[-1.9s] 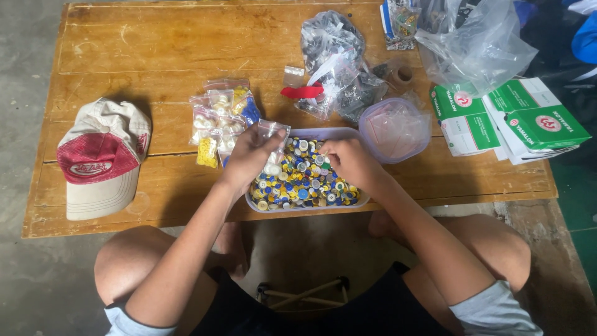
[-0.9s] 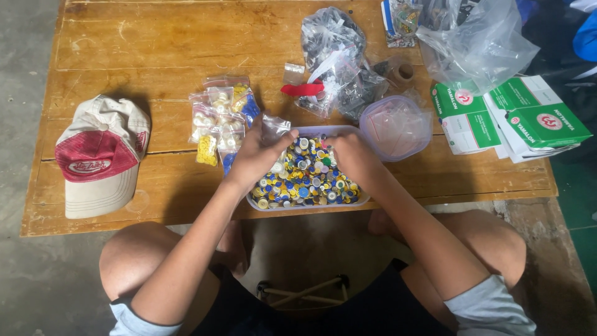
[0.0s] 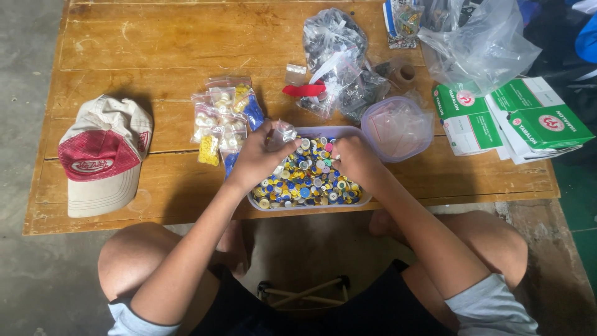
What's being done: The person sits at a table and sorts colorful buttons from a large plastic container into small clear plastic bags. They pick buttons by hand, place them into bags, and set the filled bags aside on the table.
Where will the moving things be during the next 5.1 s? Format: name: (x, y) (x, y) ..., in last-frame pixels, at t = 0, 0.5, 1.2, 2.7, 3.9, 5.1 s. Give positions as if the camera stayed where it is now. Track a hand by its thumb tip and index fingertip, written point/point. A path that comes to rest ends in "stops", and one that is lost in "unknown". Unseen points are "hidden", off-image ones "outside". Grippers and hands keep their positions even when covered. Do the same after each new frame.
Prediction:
white button: hidden (320, 134) (305, 127) (311, 123) hidden hidden
left hand: (300, 143)/(285, 132) (295, 145)/(298, 124) (294, 138)/(289, 115) (303, 151)/(298, 130) (279, 119)/(275, 114) (293, 137)/(289, 134)
right hand: (332, 165)/(337, 158) (318, 142)/(316, 131) (305, 136)/(302, 120) (313, 130)/(298, 114) (335, 160)/(336, 161) (316, 163)/(325, 158)

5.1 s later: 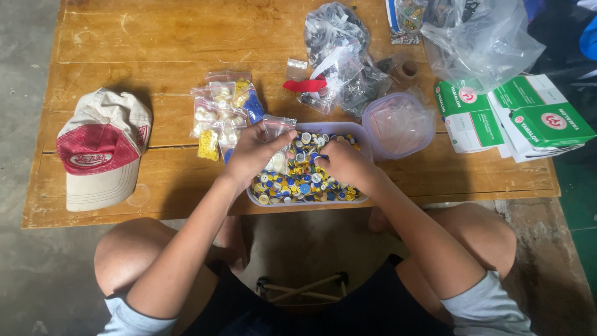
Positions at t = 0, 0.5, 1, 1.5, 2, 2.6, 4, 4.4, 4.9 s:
small clear zip bag of white buttons: (277, 143) (280, 144) (280, 143) (278, 141) (277, 140) (271, 137) (281, 144) (290, 145) (287, 145)
left hand: (295, 130)/(290, 128) (302, 128)/(295, 128) (299, 131)/(293, 131) (298, 129)/(291, 128) (295, 130)/(279, 125) (284, 133)/(263, 126) (306, 146)/(279, 138) (302, 141)/(291, 137) (307, 144)/(293, 138)
right hand: (317, 157)/(326, 152) (318, 144)/(316, 146) (331, 148)/(325, 148) (315, 161)/(335, 144) (302, 162)/(312, 144) (299, 152)/(289, 138) (322, 163)/(318, 157) (313, 151)/(313, 153) (343, 177)/(339, 175)

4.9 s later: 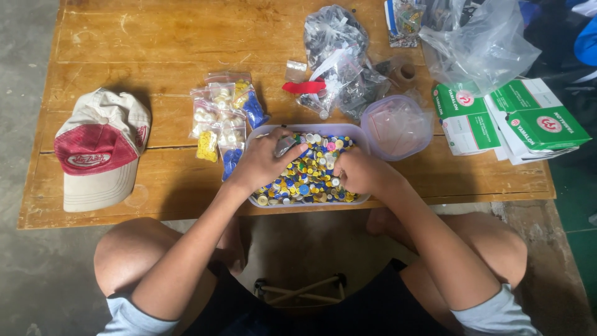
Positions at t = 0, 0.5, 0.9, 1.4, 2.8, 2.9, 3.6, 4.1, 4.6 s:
small clear zip bag of white buttons: (285, 146) (301, 147) (291, 146) (296, 142) (287, 141) (282, 141) (283, 138) (286, 129) (275, 134)
white button: hidden (328, 153) (316, 140) hidden hidden hidden hidden hidden hidden
left hand: (306, 145)/(291, 138) (315, 156)/(308, 133) (301, 157)/(299, 132) (311, 150)/(306, 128) (305, 127)/(301, 130) (301, 130)/(298, 134) (301, 143)/(296, 130) (306, 135)/(304, 126) (293, 141)/(292, 130)
right hand: (340, 178)/(336, 176) (332, 159)/(331, 159) (314, 144)/(311, 142) (312, 135)/(301, 126) (339, 178)/(342, 176) (333, 175)/(336, 173) (308, 153)/(298, 141) (327, 160)/(319, 152) (325, 147)/(320, 148)

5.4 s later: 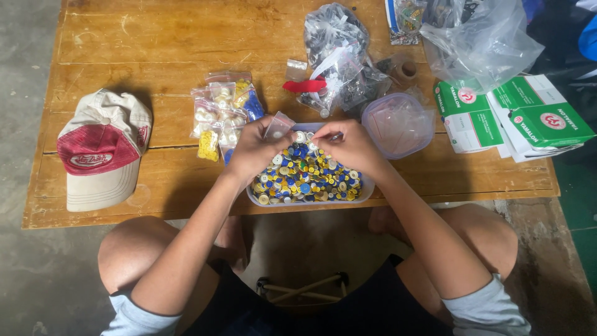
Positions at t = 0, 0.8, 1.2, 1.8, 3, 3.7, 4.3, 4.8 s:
small clear zip bag of white buttons: (278, 131) (279, 132) (282, 137) (296, 137) (272, 138) (274, 153) (272, 160) (274, 161)
small bunch of white buttons: (302, 136) (307, 125) (307, 118) (307, 119) hidden hidden hidden hidden
left hand: (296, 136)/(295, 126) (300, 127)/(296, 120) (307, 139)/(303, 129) (313, 132)/(304, 126) (296, 130)/(289, 135) (289, 159)/(281, 154) (270, 171)/(277, 166) (271, 169)/(277, 160)
right hand: (319, 144)/(313, 138) (309, 128)/(306, 117) (309, 121)/(307, 107) (310, 122)/(306, 110) (321, 136)/(319, 131) (346, 161)/(341, 150) (341, 159)/(338, 159) (313, 173)/(305, 180)

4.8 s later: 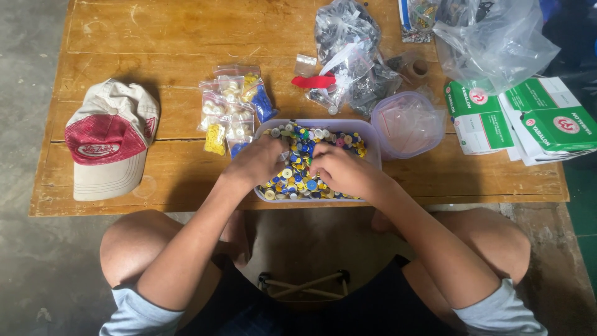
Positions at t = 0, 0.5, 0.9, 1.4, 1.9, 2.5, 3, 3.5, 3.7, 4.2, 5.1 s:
small clear zip bag of white buttons: (283, 155) (281, 152) (285, 140) (279, 143) (278, 143) (278, 142) (283, 139) (292, 144) (296, 145) (294, 145) (280, 135)
small bunch of cream-white buttons: hidden hidden (304, 144) (312, 134) (311, 126) (316, 124) (317, 123) hidden hidden hidden hidden
left hand: (280, 163)/(286, 154) (286, 158)/(291, 155) (298, 145)/(303, 142) (303, 132)/(307, 127) (306, 121)/(307, 119) (308, 126)/(305, 121) (315, 123)/(306, 118) (313, 125)/(316, 127) (312, 124)/(317, 120) (298, 109)/(316, 127) (278, 114)/(288, 116)
right hand: (322, 169)/(313, 175) (319, 170)/(315, 171) (316, 150)/(311, 145) (316, 135)/(315, 128) (317, 128)/(313, 119) (315, 128)/(317, 109) (318, 125)/(316, 107) (307, 136)/(304, 126) (306, 129)/(304, 133) (303, 132)/(295, 129) (324, 152)/(319, 150)

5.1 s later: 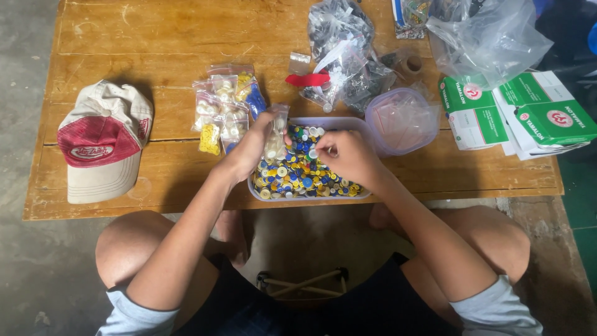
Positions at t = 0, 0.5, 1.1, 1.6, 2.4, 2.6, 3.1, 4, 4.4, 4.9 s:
small clear zip bag of white buttons: (276, 134) (282, 118) (279, 115) (285, 119) (285, 120) (287, 120) (279, 119) (285, 119) (291, 120) (291, 120)
left hand: (273, 113)/(283, 115) (281, 102)/(291, 95) (270, 99)/(287, 95) (277, 101)/(294, 101) (277, 102)/(295, 103) (280, 103)/(297, 105) (274, 107)/(289, 107) (279, 105)/(290, 108) (288, 108)/(298, 111) (287, 110)/(297, 111)
right hand: (320, 151)/(315, 149) (296, 158)/(288, 147) (286, 181)/(271, 165) (288, 172)/(286, 168) (291, 187)/(284, 181) (291, 180)/(288, 178) (297, 170)/(294, 162) (297, 163)/(295, 167) (290, 172)/(288, 174) (289, 175)/(284, 171)

